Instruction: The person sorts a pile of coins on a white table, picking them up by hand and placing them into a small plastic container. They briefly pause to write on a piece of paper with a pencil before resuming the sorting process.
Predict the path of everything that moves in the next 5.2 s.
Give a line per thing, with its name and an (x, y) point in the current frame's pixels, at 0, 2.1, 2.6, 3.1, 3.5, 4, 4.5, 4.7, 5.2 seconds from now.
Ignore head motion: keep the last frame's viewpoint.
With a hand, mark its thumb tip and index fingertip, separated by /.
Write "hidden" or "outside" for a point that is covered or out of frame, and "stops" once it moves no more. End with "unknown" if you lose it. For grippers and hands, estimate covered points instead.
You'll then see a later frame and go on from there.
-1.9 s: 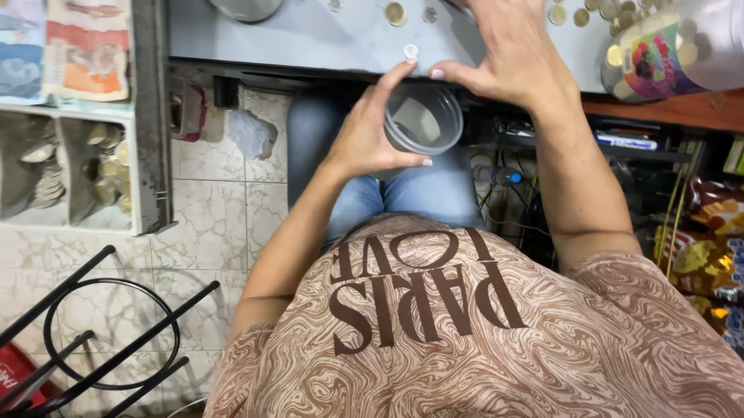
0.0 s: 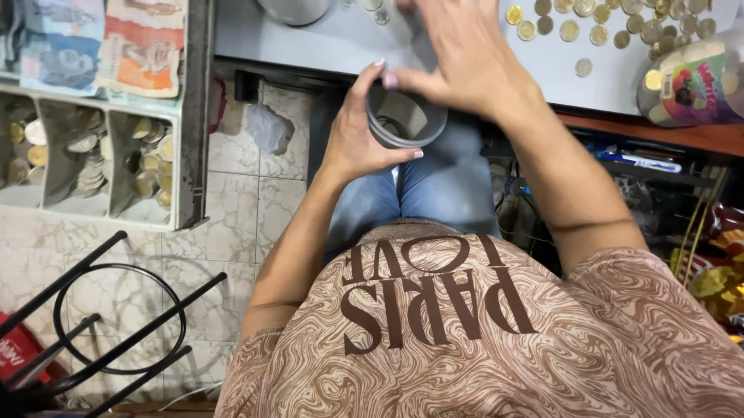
small clear plastic container: (407, 111) (419, 121) (424, 116) (427, 115) (430, 118) stops
left hand: (420, 155)/(376, 68) (431, 163)/(385, 66) (436, 163)/(398, 67) (435, 160)/(403, 57) (437, 162)/(406, 68) stops
right hand: (382, 81)/(408, 13) (480, 73)/(488, 33) (432, 90)/(426, 53) unknown

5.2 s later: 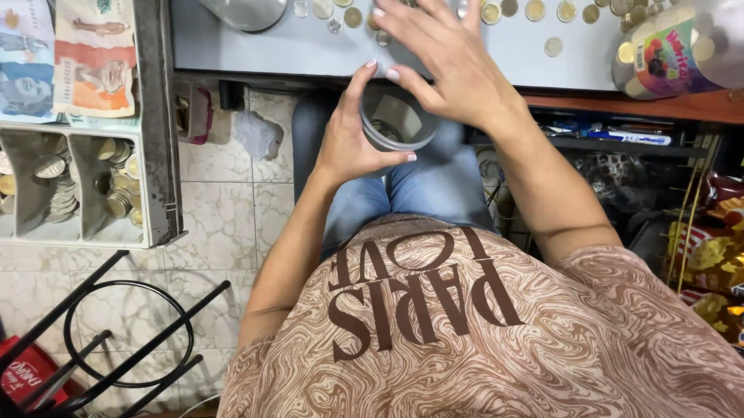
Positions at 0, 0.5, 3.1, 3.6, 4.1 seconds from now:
right hand: (389, 68)/(376, 16) (389, 58)/(385, 4) (409, 84)/(403, 62) unknown

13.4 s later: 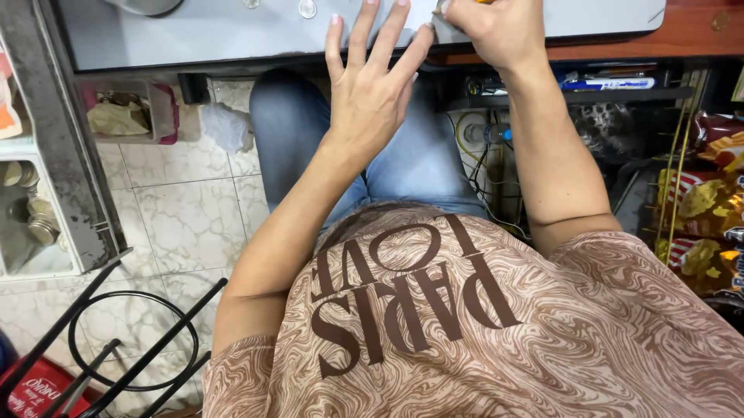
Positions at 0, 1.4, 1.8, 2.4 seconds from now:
yellow pencil: (458, 5) hidden hidden outside
small white piece of paper: (421, 21) hidden hidden outside

